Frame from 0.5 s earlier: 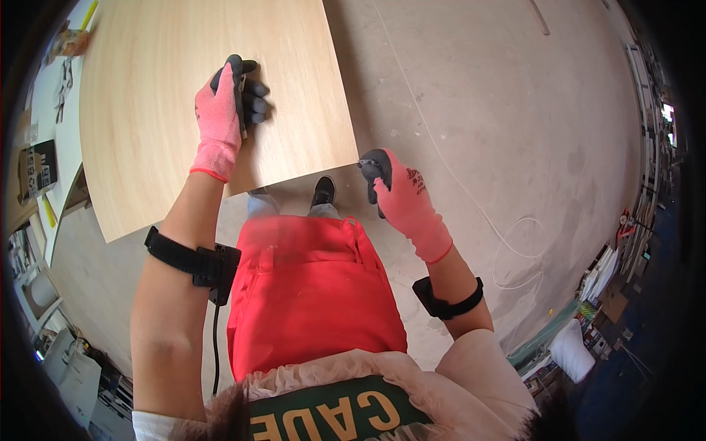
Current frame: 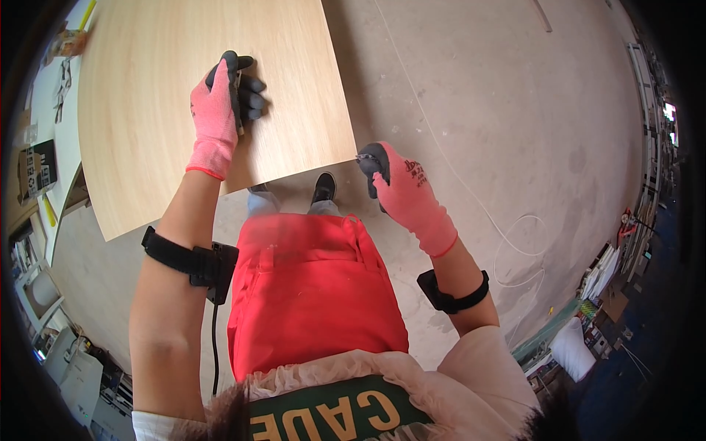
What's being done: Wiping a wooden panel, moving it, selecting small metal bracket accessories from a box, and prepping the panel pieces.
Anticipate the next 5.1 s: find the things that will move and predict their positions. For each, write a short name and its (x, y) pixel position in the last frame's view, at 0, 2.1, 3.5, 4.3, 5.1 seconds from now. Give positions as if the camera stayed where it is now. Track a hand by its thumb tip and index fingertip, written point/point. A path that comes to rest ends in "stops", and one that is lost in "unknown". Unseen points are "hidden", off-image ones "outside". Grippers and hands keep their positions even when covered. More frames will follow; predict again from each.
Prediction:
small metal scraper blade: (364, 158) (367, 159) (368, 165) (377, 165) (377, 164)
right hand: (380, 173)/(374, 152) (382, 168)/(368, 156) (378, 195)/(380, 163) (385, 186)/(375, 167) (390, 183)/(386, 155)

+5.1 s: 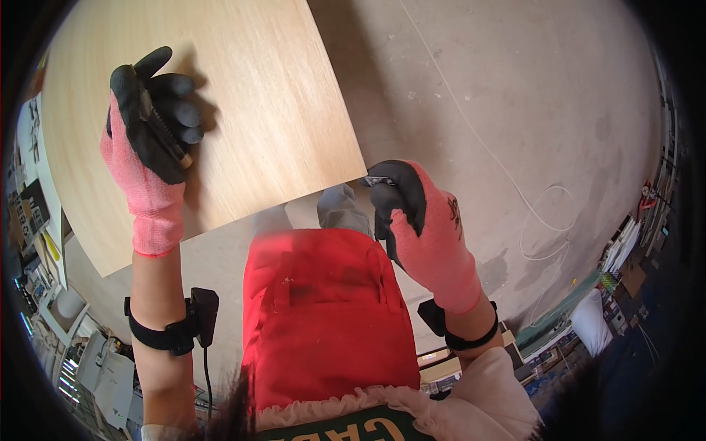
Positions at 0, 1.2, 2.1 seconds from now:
left hand: (120, 70)/(165, 57) (121, 71)/(168, 57) (257, 272)/(273, 261)
right hand: (396, 206)/(389, 166) (400, 202)/(392, 157) (390, 295)/(392, 265)

